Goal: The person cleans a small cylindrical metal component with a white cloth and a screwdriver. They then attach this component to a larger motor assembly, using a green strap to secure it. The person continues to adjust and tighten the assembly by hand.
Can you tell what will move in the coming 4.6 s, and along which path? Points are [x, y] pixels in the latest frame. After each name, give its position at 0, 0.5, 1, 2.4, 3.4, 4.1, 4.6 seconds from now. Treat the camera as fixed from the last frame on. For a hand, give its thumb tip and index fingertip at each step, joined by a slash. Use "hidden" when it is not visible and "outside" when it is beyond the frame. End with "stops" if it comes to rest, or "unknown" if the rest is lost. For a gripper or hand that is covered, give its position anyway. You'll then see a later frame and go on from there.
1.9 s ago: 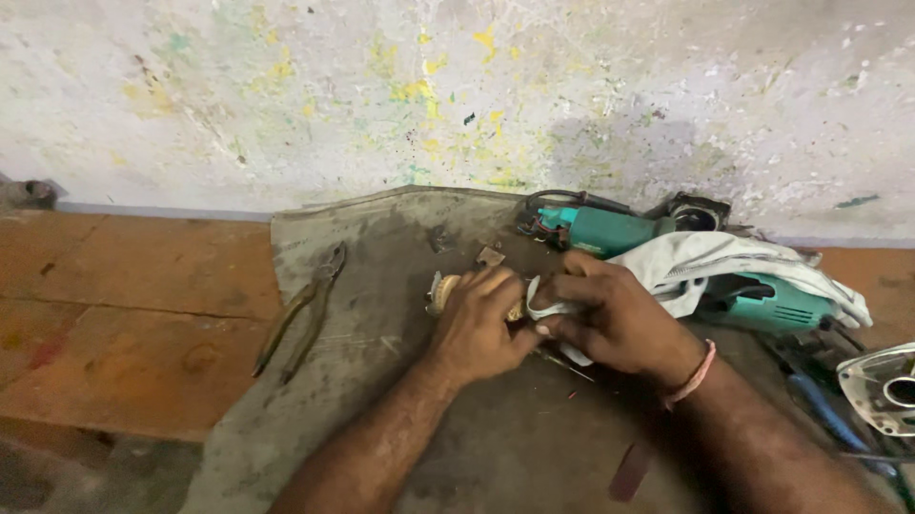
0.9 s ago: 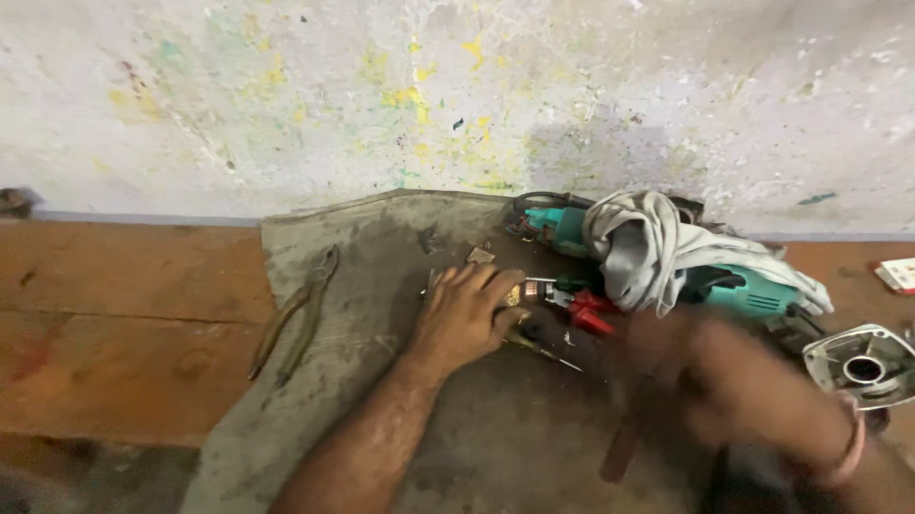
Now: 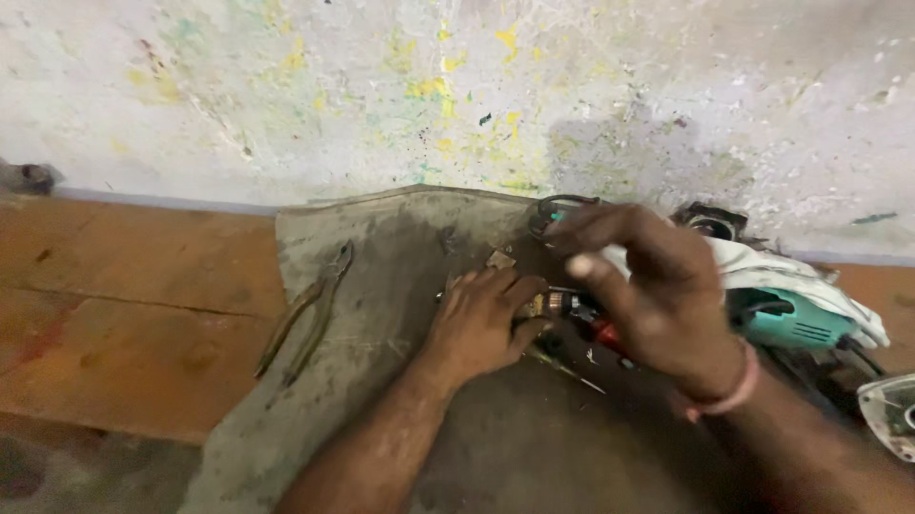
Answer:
metal motor armature with tan fan: [508, 303] [506, 301] [455, 269] [470, 285] [483, 280] [516, 263] [503, 271]
left hand: [545, 324]/[538, 286] [527, 327]/[535, 277] [464, 286]/[481, 245] [491, 301]/[501, 256] [515, 301]/[523, 267] [537, 251]/[539, 240] [547, 288]/[536, 268]
right hand: [579, 266]/[578, 256] [598, 270]/[601, 268] [574, 287]/[544, 261] [524, 309]/[520, 260] [537, 298]/[539, 267] [547, 291]/[562, 274] [546, 296]/[557, 275]

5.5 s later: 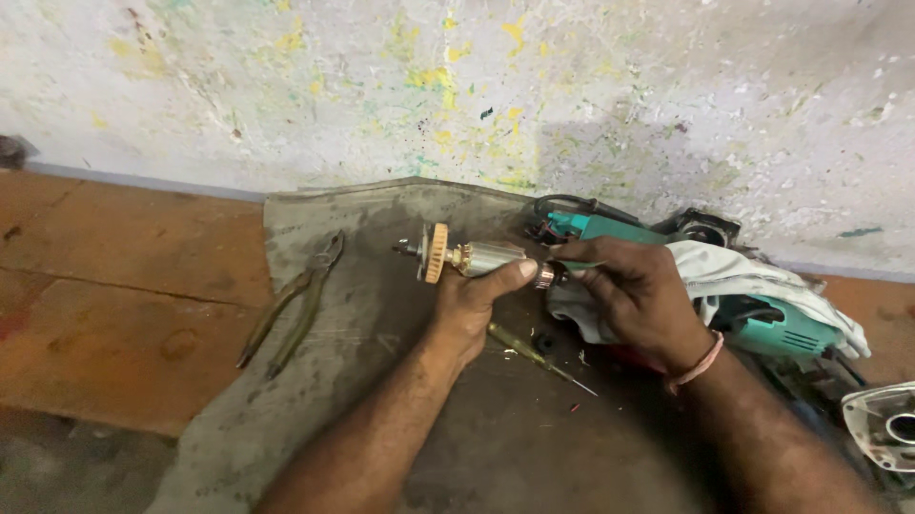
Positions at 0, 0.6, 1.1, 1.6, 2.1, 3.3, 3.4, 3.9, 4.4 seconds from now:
metal motor armature with tan fan: [483, 260] [476, 257] [495, 269] [495, 271] [505, 283] [519, 256] [520, 260] stops
green strip with dark red abrasive side: [575, 267] [562, 282] [552, 289] [550, 297] [556, 320] hidden hidden hidden hidden
left hand: [525, 271]/[517, 252] [520, 270]/[509, 252] [540, 281]/[528, 268] [545, 283]/[535, 277] [553, 309]/[539, 284] [545, 273]/[520, 222] [541, 274]/[527, 225] [545, 278]/[525, 220] [554, 290]/[539, 248]
right hand: [584, 273]/[563, 254] [588, 257]/[550, 264] [541, 304]/[541, 264] [536, 303]/[557, 278] [523, 335]/[530, 327] [547, 300]/[561, 287] [544, 305]/[549, 296] [555, 301]/[562, 286] [554, 298]/[570, 291]

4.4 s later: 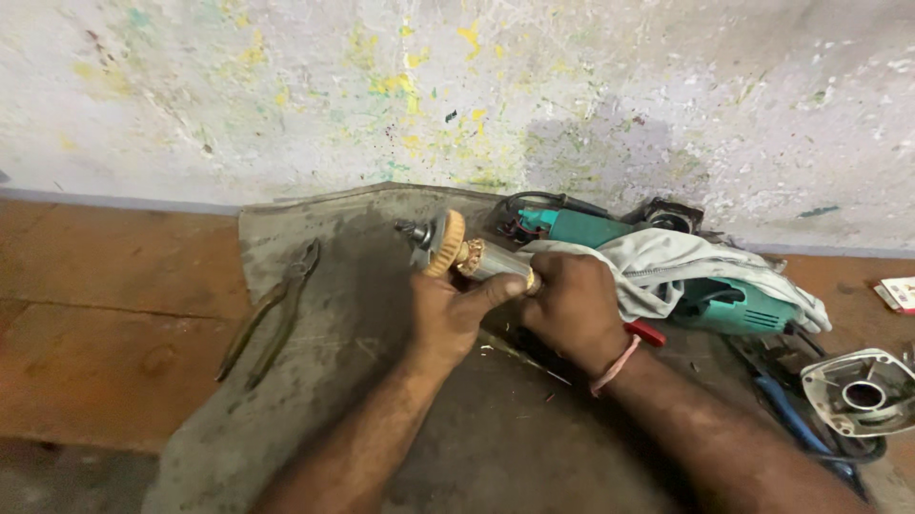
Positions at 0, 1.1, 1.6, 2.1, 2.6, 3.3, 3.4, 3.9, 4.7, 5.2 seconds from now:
metal motor armature with tan fan: [483, 260] [487, 253] [482, 254] [493, 265] [495, 267] [484, 252] [476, 251] [483, 253] [504, 260] [444, 244]
left hand: [517, 280]/[501, 240] [506, 275]/[487, 222] [497, 274]/[482, 218] [508, 293]/[506, 247] [504, 293]/[509, 241] [512, 273]/[497, 235] [507, 261]/[495, 239] [511, 266]/[495, 236] [507, 285]/[508, 224] [455, 243]/[438, 226]
right hand: [521, 289]/[536, 280] [528, 283]/[540, 275] [515, 300]/[520, 286] [511, 317]/[516, 310] [509, 316]/[516, 314] [520, 290]/[534, 277] [521, 286]/[536, 274] [529, 288]/[537, 279] [522, 313]/[525, 311] [536, 289]/[549, 271]

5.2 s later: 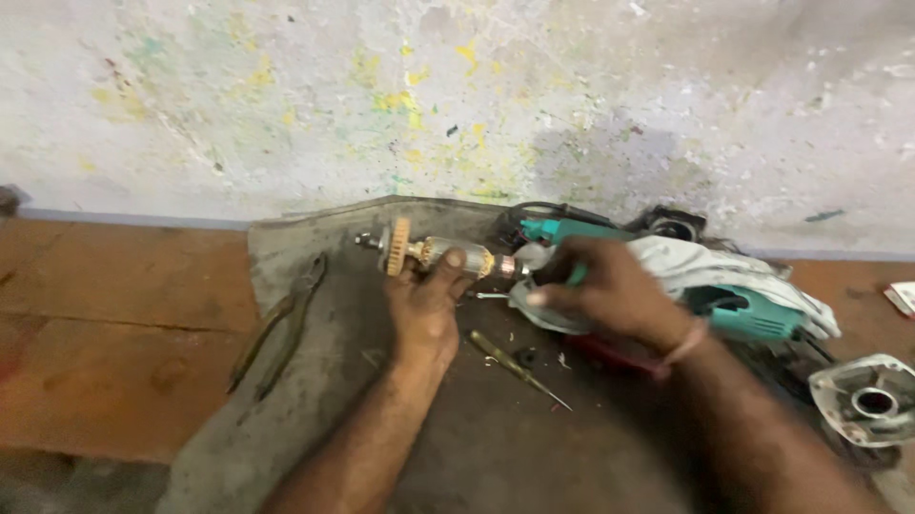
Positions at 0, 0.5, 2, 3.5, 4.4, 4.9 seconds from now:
metal motor armature with tan fan: [446, 257] [442, 253] [503, 255] [445, 252] [478, 285] [477, 288]
green strip with dark red abrasive side: [576, 274] [510, 339] [498, 360] [488, 388] [511, 273] [506, 278]
left hand: [456, 256]/[440, 240] [451, 260]/[439, 245] [442, 246]/[471, 258] [432, 277]/[409, 233] [467, 310]/[448, 250] [467, 315]/[446, 250]
right hand: [536, 299]/[549, 281] [519, 351]/[510, 329] [566, 261]/[566, 241] [516, 397]/[492, 374] [523, 300]/[516, 276] [541, 313]/[510, 284]

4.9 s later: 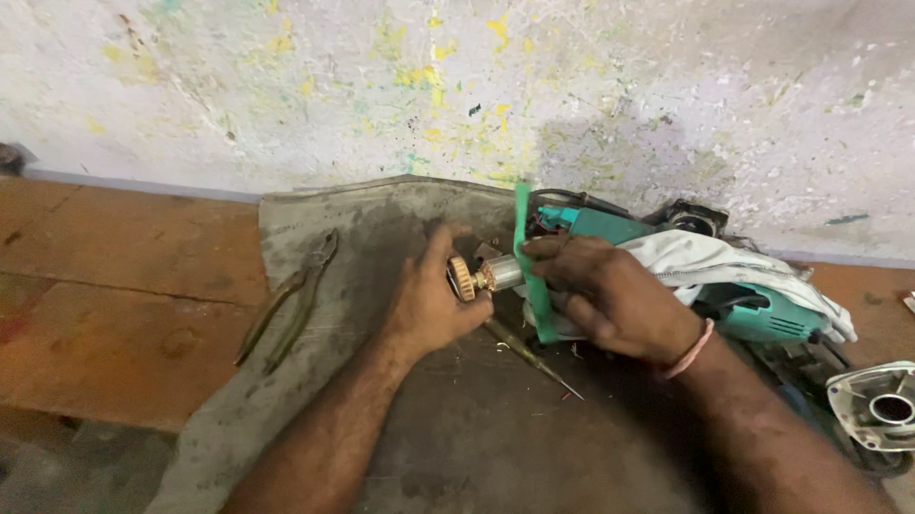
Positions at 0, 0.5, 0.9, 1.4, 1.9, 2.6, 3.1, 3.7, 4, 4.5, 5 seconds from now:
metal motor armature with tan fan: [497, 274] [506, 274] [511, 292] [533, 303] [546, 296] [556, 293] [535, 280] [532, 291] [540, 287] [511, 276] [526, 295]
green strip with dark red abrasive side: [530, 266] [524, 237] [517, 246] [538, 258] hidden hidden hidden hidden hidden hidden [527, 249]
left hand: [486, 302]/[468, 234] [491, 299]/[476, 237] [503, 322]/[493, 255] [541, 341]/[527, 300] [513, 338]/[549, 266] [532, 289]/[541, 258] [503, 286]/[505, 267] [488, 322]/[488, 295] [512, 281]/[510, 261] [460, 283]/[469, 264] [490, 321]/[494, 274]
right hand: [566, 304]/[537, 272] [537, 300]/[526, 245] [538, 284]/[522, 250] [553, 292]/[559, 267] [565, 299]/[564, 272] [546, 336]/[565, 304] [559, 291]/[570, 260] [561, 287]/[569, 262] [534, 342]/[555, 310] [602, 304]/[620, 226] [528, 314]/[542, 256]

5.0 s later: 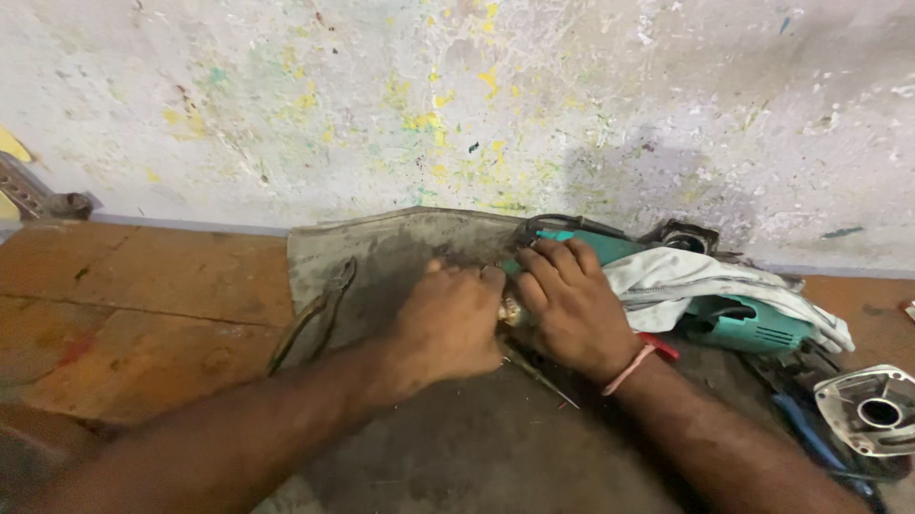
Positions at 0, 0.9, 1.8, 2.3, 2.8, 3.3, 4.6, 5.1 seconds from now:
metal motor armature with tan fan: [512, 308] [523, 301] [531, 300] [511, 311] [533, 303] [536, 304] [517, 303] [520, 302]
left hand: [481, 333]/[484, 291] [507, 340]/[502, 301] [492, 301]/[511, 258] [485, 350]/[500, 329] [502, 301]/[502, 275] [514, 288]/[517, 268] [488, 349]/[495, 311] [490, 343]/[477, 328]
right hand: [515, 325]/[522, 272] [543, 298]/[548, 280] [519, 341]/[542, 316] [540, 314]/[544, 293] [517, 332]/[542, 306] [526, 332]/[548, 301] [542, 312]/[549, 290] [546, 305]/[550, 287]

